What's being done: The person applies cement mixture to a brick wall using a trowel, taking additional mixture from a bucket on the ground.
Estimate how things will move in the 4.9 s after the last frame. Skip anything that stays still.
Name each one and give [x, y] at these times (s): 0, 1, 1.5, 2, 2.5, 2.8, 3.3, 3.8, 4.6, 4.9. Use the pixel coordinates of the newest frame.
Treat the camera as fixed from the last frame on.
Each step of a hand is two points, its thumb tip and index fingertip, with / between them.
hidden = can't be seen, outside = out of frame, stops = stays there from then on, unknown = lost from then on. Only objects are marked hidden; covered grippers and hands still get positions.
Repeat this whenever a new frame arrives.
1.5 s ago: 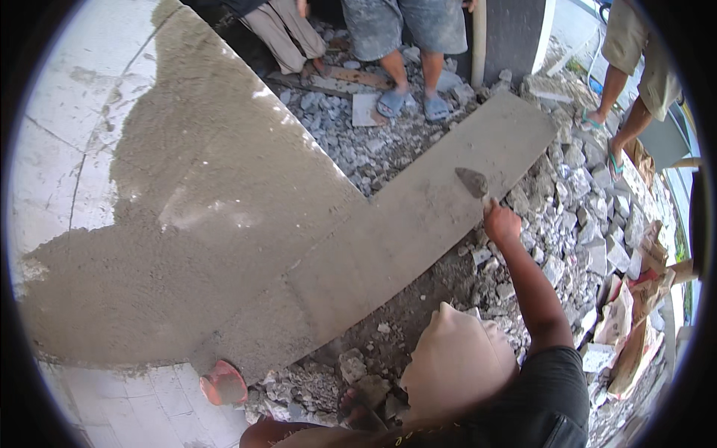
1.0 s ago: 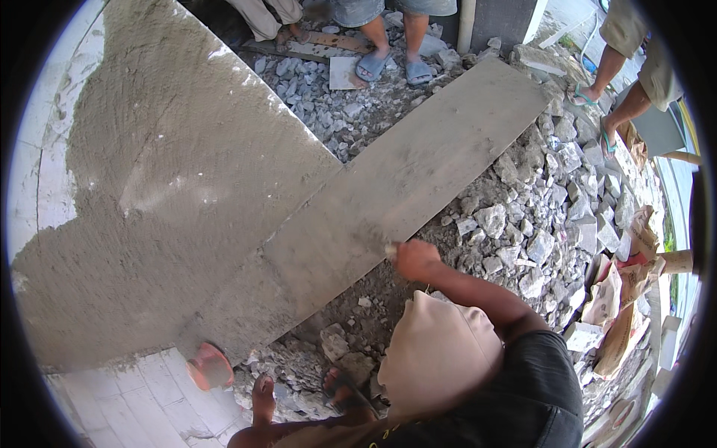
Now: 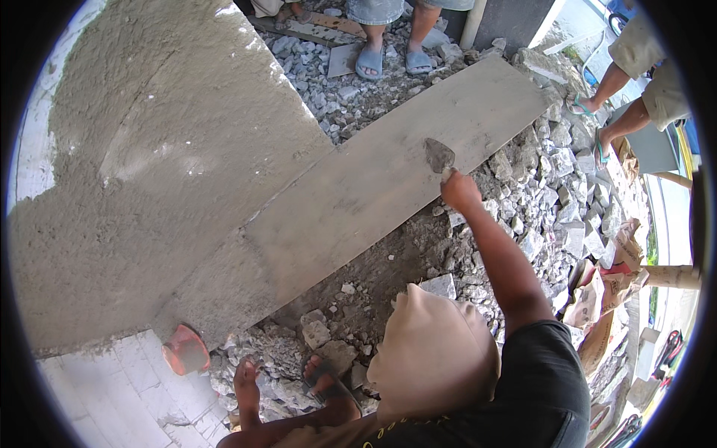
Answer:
pointed steel trowel with wooden handle: [441, 159] [372, 147] [359, 161] [341, 168] [273, 239] [382, 183] [310, 251] [333, 212] [285, 253] [377, 239]
left hand: [248, 364]/[252, 359] [250, 387]/[253, 381] [257, 407]/[260, 400] [258, 416]/[263, 409] [256, 414]/[260, 406] [255, 419]/[262, 411] [250, 416]/[256, 407] [253, 416]/[260, 407] [249, 416]/[255, 406] [252, 420]/[260, 410]
right hand: [450, 178]/[456, 176] [378, 161]/[383, 161] [352, 195]/[362, 181] [350, 210]/[344, 188] [303, 261]/[294, 238] [371, 225]/[389, 207] [322, 271]/[324, 259] [348, 232]/[351, 226] [301, 281]/[299, 260] [381, 282]/[382, 256]

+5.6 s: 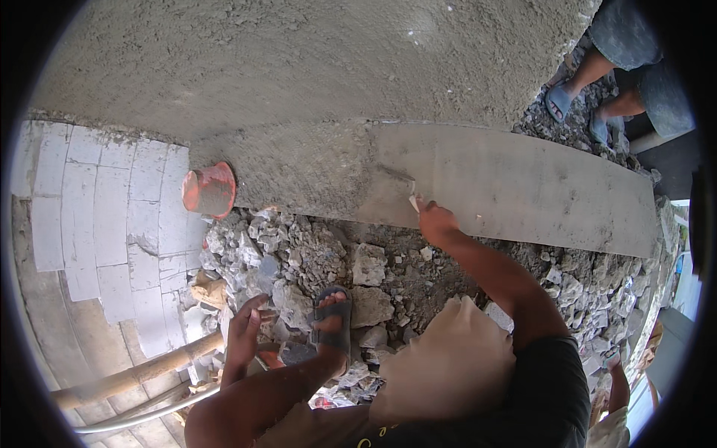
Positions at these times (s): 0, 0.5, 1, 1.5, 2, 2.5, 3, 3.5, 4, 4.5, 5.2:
pointed steel trowel with wooden handle: [402, 179] [443, 170] [600, 226] [578, 235] [474, 175] [365, 210] [378, 219] [361, 208] [332, 168] [323, 218] [331, 163]
cement-coated orange bucket with wire handle: [210, 190] [210, 190] [210, 190] [210, 190] [209, 188] [204, 202] [237, 260] [241, 257] [243, 253] stops
left hand: [253, 311]/[264, 300] [266, 246]/[274, 241] [253, 208]/[256, 209] [244, 212]/[239, 207] [232, 204]/[231, 202] [178, 212]/[182, 214] [199, 262]/[208, 266] [200, 263]/[209, 264] [199, 255]/[208, 256] [203, 248]/[214, 249] [200, 248]/[210, 250]
right hand: [422, 217]/[421, 191] [468, 220]/[478, 199] [615, 266]/[619, 244] [601, 277]/[614, 266] [524, 213]/[533, 193] [401, 222]/[410, 202] [407, 216]/[409, 202] [380, 208]/[383, 197] [351, 172]/[358, 162] [342, 216]/[347, 206] [345, 172]/[356, 166]

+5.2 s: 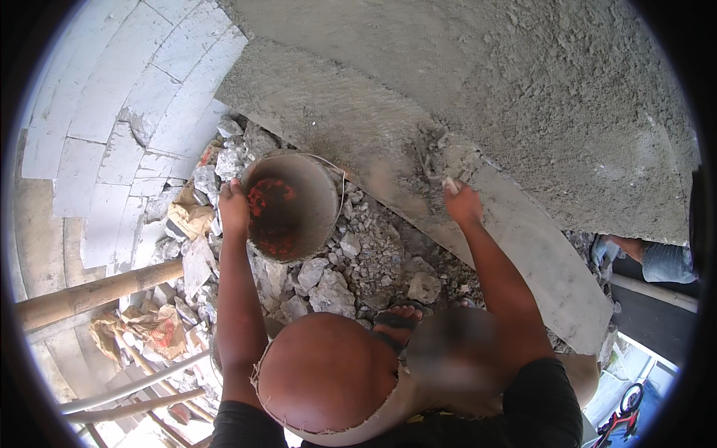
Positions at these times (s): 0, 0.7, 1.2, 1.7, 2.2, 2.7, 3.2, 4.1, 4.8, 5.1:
pointed steel trowel with wooden handle: [432, 169] [428, 235] [404, 216] [416, 223] [437, 229] [442, 202] [443, 179] [386, 146] [456, 194] [450, 158]
cement-coated orange bucket with wire handle: [289, 207] [283, 207] [282, 207] [279, 208] [278, 210] [281, 209] [316, 183] [344, 171] [331, 171] [337, 169]
left hand: [232, 178]/[241, 184] [230, 180]/[234, 185] [226, 181]/[234, 186] [225, 182]/[229, 187] [221, 186]/[226, 189] [229, 182]/[233, 189] [262, 173]/[268, 182] [296, 148]/[295, 161] [282, 152]/[283, 165] [290, 147]/[289, 161]
right hand: [445, 189]/[451, 186] [442, 250]/[450, 245] [414, 242]/[423, 240] [434, 249]/[442, 242] [456, 246]/[464, 235] [454, 224]/[460, 212] [452, 194]/[463, 189] [423, 195]/[430, 171] [470, 209]/[479, 205] [463, 176]/[473, 173]

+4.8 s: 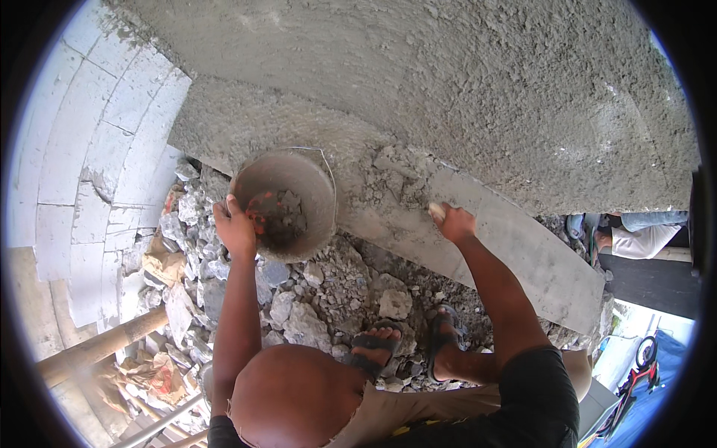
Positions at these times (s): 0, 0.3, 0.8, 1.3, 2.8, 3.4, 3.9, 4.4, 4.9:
pointed steel trowel with wooden handle: [416, 203] [404, 167] [407, 168] [322, 166] [402, 174] [412, 168] [432, 154] [431, 198] [427, 184]
right hand: [432, 216]/[442, 210] [420, 183]/[431, 177] [425, 187]/[435, 178] [367, 211]/[372, 188] [434, 196]/[440, 180] [438, 202]/[445, 179] [455, 186]/[454, 169] [458, 219]/[454, 199] [460, 206]/[457, 189]

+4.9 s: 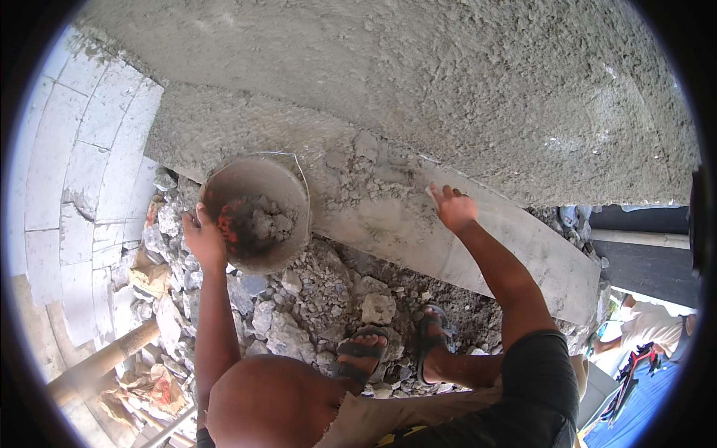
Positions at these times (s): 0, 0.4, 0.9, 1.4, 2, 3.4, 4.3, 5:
pointed steel trowel with wooden handle: [407, 179] [447, 188] [415, 184] [423, 155] [401, 173] [352, 167] [284, 171] [357, 192]
right hand: [443, 201]/[439, 183] [469, 215]/[475, 205] [431, 189]/[437, 188] [446, 194]/[442, 173] [438, 198]/[427, 180] [350, 178]/[355, 178] [310, 227]/[313, 195] [373, 205]/[375, 187]

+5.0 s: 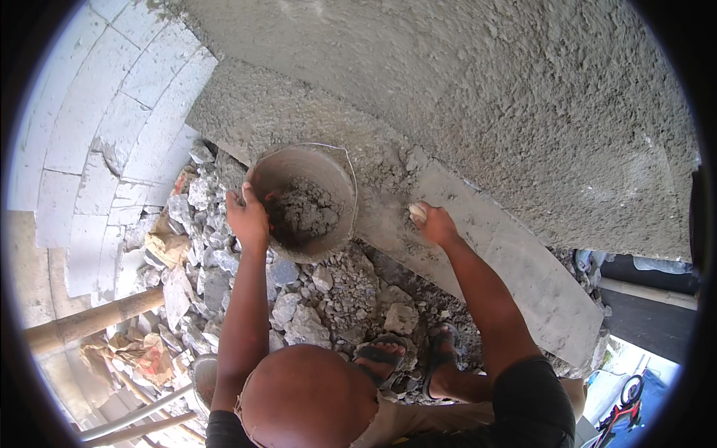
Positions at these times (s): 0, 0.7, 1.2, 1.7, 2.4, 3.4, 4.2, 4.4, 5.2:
pointed steel trowel with wooden handle: [401, 204] [422, 168] [345, 178] [467, 188] [426, 189] [431, 193] [402, 212] [385, 179] [329, 160]
right hand: [415, 219]/[418, 202] [434, 185]/[440, 173] [397, 224]/[393, 198] [470, 217]/[471, 196] [445, 217]/[443, 198] [449, 223]/[450, 205] [400, 239]/[408, 228] [380, 196]/[386, 189] [374, 203]/[370, 170]

